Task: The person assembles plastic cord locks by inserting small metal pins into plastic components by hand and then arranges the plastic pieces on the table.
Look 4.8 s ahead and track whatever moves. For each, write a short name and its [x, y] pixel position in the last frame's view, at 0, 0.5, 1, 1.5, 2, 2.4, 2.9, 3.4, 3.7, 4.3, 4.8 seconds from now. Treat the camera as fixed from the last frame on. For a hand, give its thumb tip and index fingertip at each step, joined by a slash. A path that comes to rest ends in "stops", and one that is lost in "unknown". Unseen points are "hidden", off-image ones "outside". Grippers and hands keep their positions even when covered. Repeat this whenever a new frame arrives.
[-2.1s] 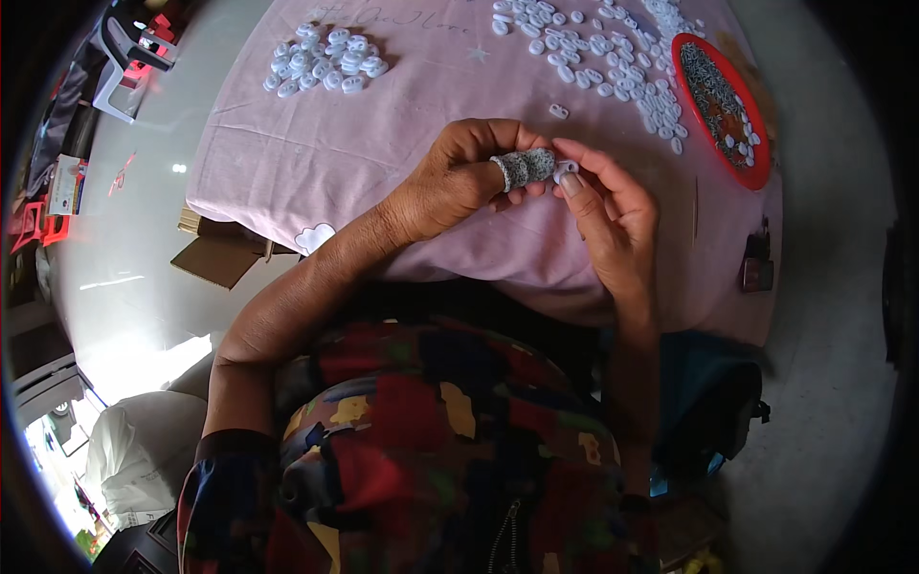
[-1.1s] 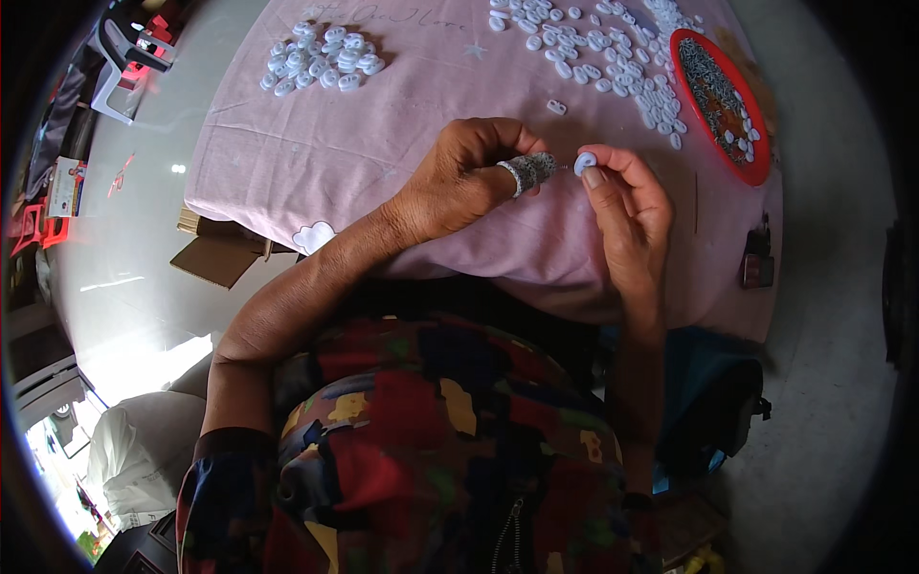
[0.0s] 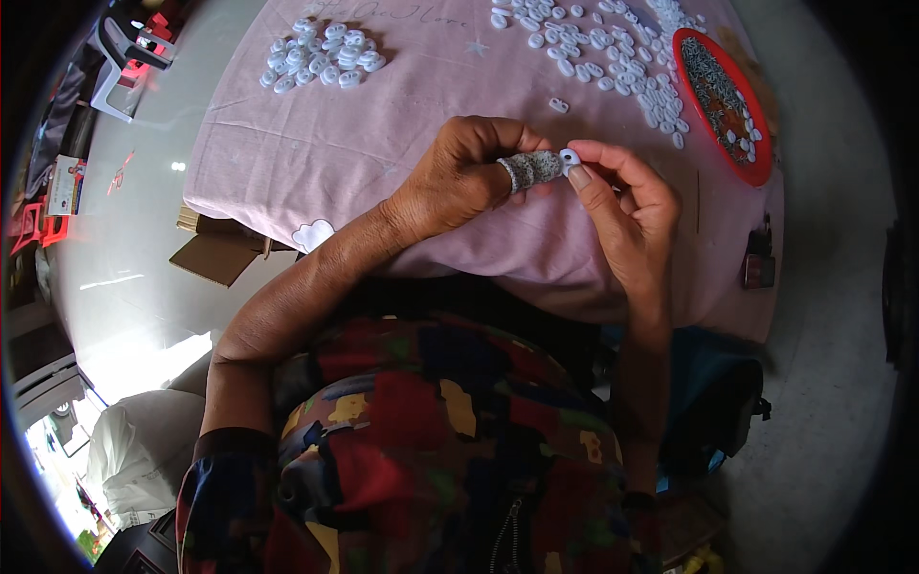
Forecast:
white oval cord lock housing: [570, 159] [571, 153] [567, 148] [583, 130] [582, 134] [580, 132] [561, 133] [540, 127] [549, 118] [533, 116] [539, 118]
small white cord lock plunger: hidden [560, 165] [557, 158] [555, 147] hidden hidden hidden hidden hidden hidden hidden
thin dark stick tool: hidden hidden hidden hidden hidden hidden hidden hidden [700, 194] [701, 190] [681, 173]
left hand: [519, 175]/[551, 165] [523, 165]/[555, 153] [528, 158]/[555, 146] [533, 145]/[550, 146] [518, 132]/[515, 123] [538, 156]/[544, 131] [519, 153]/[536, 138] [519, 132]/[533, 126] [513, 110]/[531, 109] [497, 113]/[517, 106] [509, 116]/[536, 112]
right hand: [577, 174]/[575, 144] [579, 169]/[576, 140] [576, 164]/[573, 135] [591, 140]/[591, 119] [592, 141]/[587, 119] [595, 136]/[588, 116] [574, 146]/[580, 126] [687, 170]/[695, 158] [703, 212]/[705, 207] [704, 196]/[709, 195] [696, 174]/[695, 174]

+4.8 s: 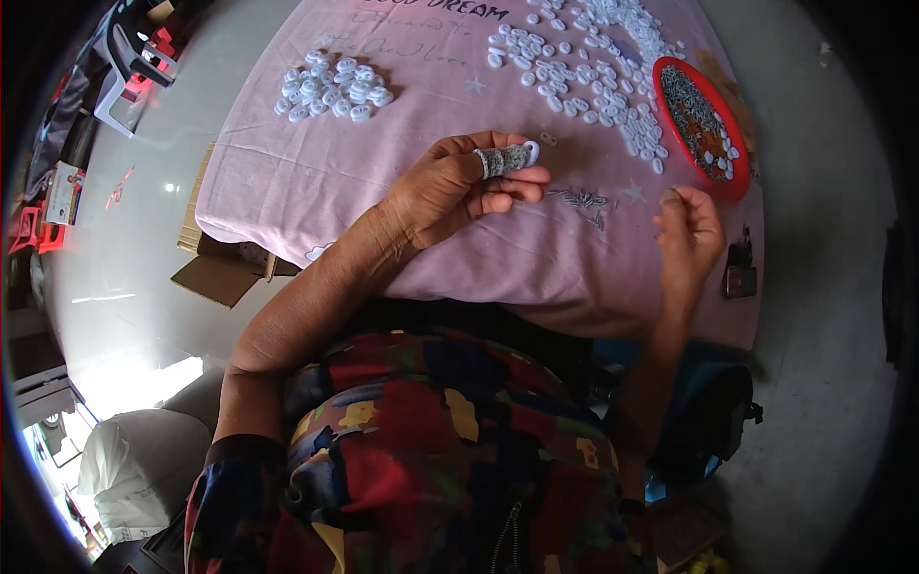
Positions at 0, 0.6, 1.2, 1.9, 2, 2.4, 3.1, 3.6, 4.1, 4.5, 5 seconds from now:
white oval cord lock housing: [530, 152] [546, 167] [568, 166] [572, 151] [575, 153] [586, 162] [572, 131] stops
small white cord lock plunger: hidden hidden hidden hidden hidden hidden [517, 166] [536, 177] [556, 190] [573, 178] [558, 190]
thin dark stick tool: [657, 195] [599, 162] [611, 162] hidden hidden hidden [673, 219] stops
left hand: [503, 151]/[527, 146] [523, 167]/[542, 161] [544, 160]/[562, 158] [558, 144]/[565, 148] unknown
right hand: [673, 195]/[672, 195] [602, 162]/[606, 155] [608, 159]/[609, 157] [657, 183]/[661, 177] [675, 202]/[681, 195] [596, 184]/[604, 169] [595, 176]/[599, 166] [606, 177]/[608, 165] [569, 193]/[569, 177] [588, 181]/[590, 165] [572, 202]/[574, 188]

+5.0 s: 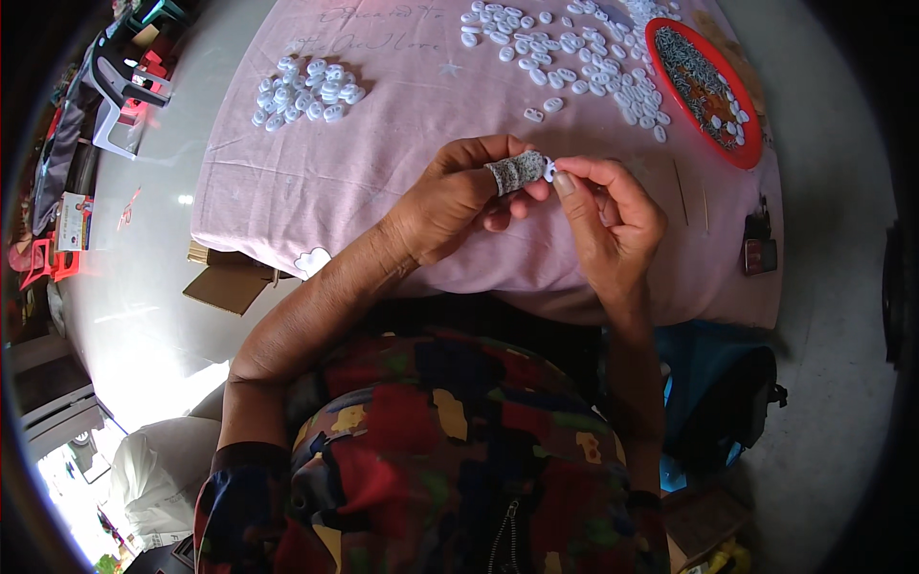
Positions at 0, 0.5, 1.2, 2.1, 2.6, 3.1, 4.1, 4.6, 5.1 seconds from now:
small white cord lock plunger: [549, 169] [547, 171] [546, 174] [554, 163] [548, 176] [549, 182] [538, 180] stops
left hand: [519, 163]/[538, 155] [528, 185]/[548, 194] [522, 181]/[543, 169] [528, 173]/[550, 160] [526, 181]/[543, 174] [531, 186]/[539, 179] [517, 184]/[533, 176] [512, 188]/[527, 176] [504, 193]/[528, 177]
right hand: [563, 182]/[563, 166] [559, 173]/[553, 160] [567, 167]/[562, 149] [564, 169]/[568, 153] [564, 165]/[557, 151] [564, 170]/[554, 161] [550, 177]/[549, 167] [549, 177]/[542, 156] [552, 179]/[552, 173]

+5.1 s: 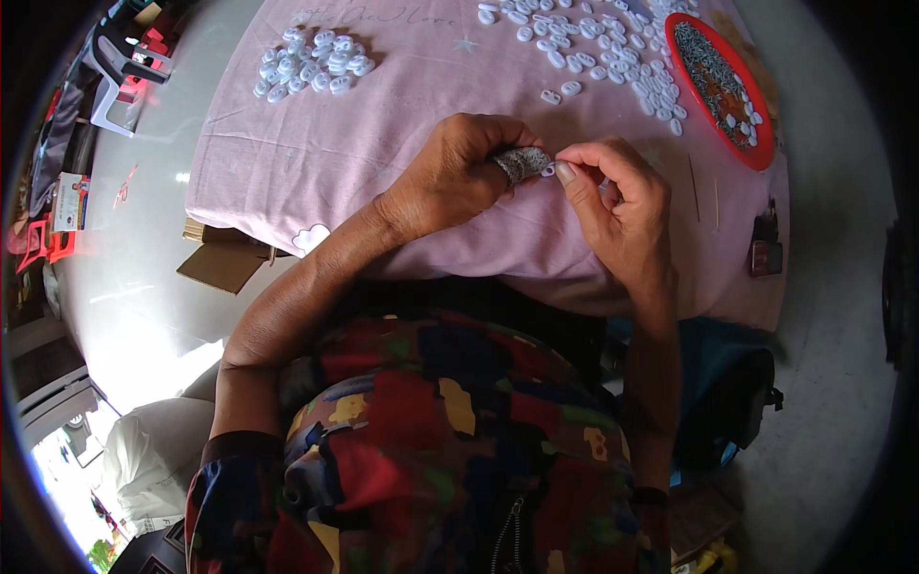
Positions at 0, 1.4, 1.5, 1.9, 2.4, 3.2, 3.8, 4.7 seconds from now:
small white cord lock plunger: [547, 169] [546, 171] [548, 171] [544, 172] [545, 162] [536, 142] [526, 170] [530, 162]
small metal spring pin: hidden [556, 166] [556, 166] [552, 165] [554, 157] hidden hidden [538, 160]
left hand: [517, 175]/[543, 160] [514, 175]/[538, 163] [515, 176]/[540, 163] [516, 177]/[540, 167] [528, 156]/[544, 159] [515, 135]/[534, 133] [514, 168]/[523, 161] [500, 165]/[526, 151]
right hand: [570, 164]/[569, 157] [575, 164]/[576, 160] [572, 166]/[573, 161] [567, 164]/[570, 165] [566, 160]/[567, 160] [586, 147]/[581, 140] [569, 165]/[567, 152] [551, 160]/[553, 151]

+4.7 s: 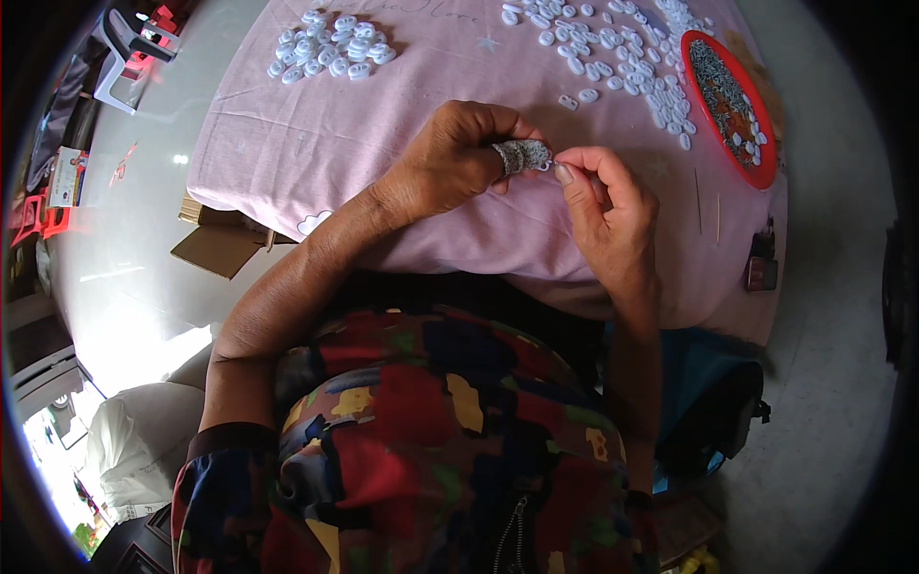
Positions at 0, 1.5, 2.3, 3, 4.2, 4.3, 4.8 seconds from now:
right hand: [566, 164]/[569, 155] [566, 173]/[570, 174] [564, 174]/[568, 175] [559, 176]/[563, 177] [559, 173]/[562, 170] stops

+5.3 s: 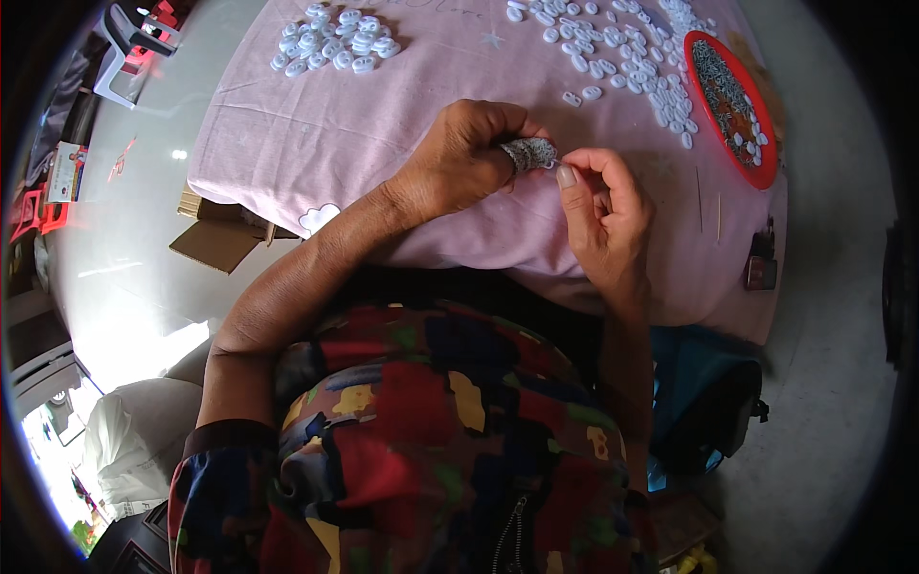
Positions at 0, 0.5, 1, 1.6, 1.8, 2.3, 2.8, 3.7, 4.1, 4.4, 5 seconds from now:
white oval cord lock housing: [592, 92] [592, 92] [592, 92] [592, 92] [592, 92] [592, 92] [592, 92] [598, 101] [592, 130] [586, 138] [581, 148]
small metal spring pin: [559, 161] hidden hidden [555, 152] [557, 157] [563, 171] [560, 173] [552, 136] [559, 134] [560, 137] [566, 150]
left hand: [520, 164]/[543, 153] [539, 155]/[546, 152] [538, 159]/[545, 152] [530, 146]/[542, 144] [525, 153]/[539, 149] [525, 171]/[552, 166] [528, 186]/[554, 180] [528, 143]/[542, 142] [541, 139]/[549, 138] [534, 145]/[551, 142] [545, 152]/[555, 152]
right hand: [569, 167]/[571, 163] [564, 164]/[567, 163] [567, 169]/[570, 163] [597, 205]/[602, 193] [598, 224]/[607, 209] [597, 171]/[595, 152] [580, 179]/[582, 170] [602, 108]/[601, 90] [597, 136]/[588, 112] [594, 146]/[584, 123] [588, 158]/[584, 133]

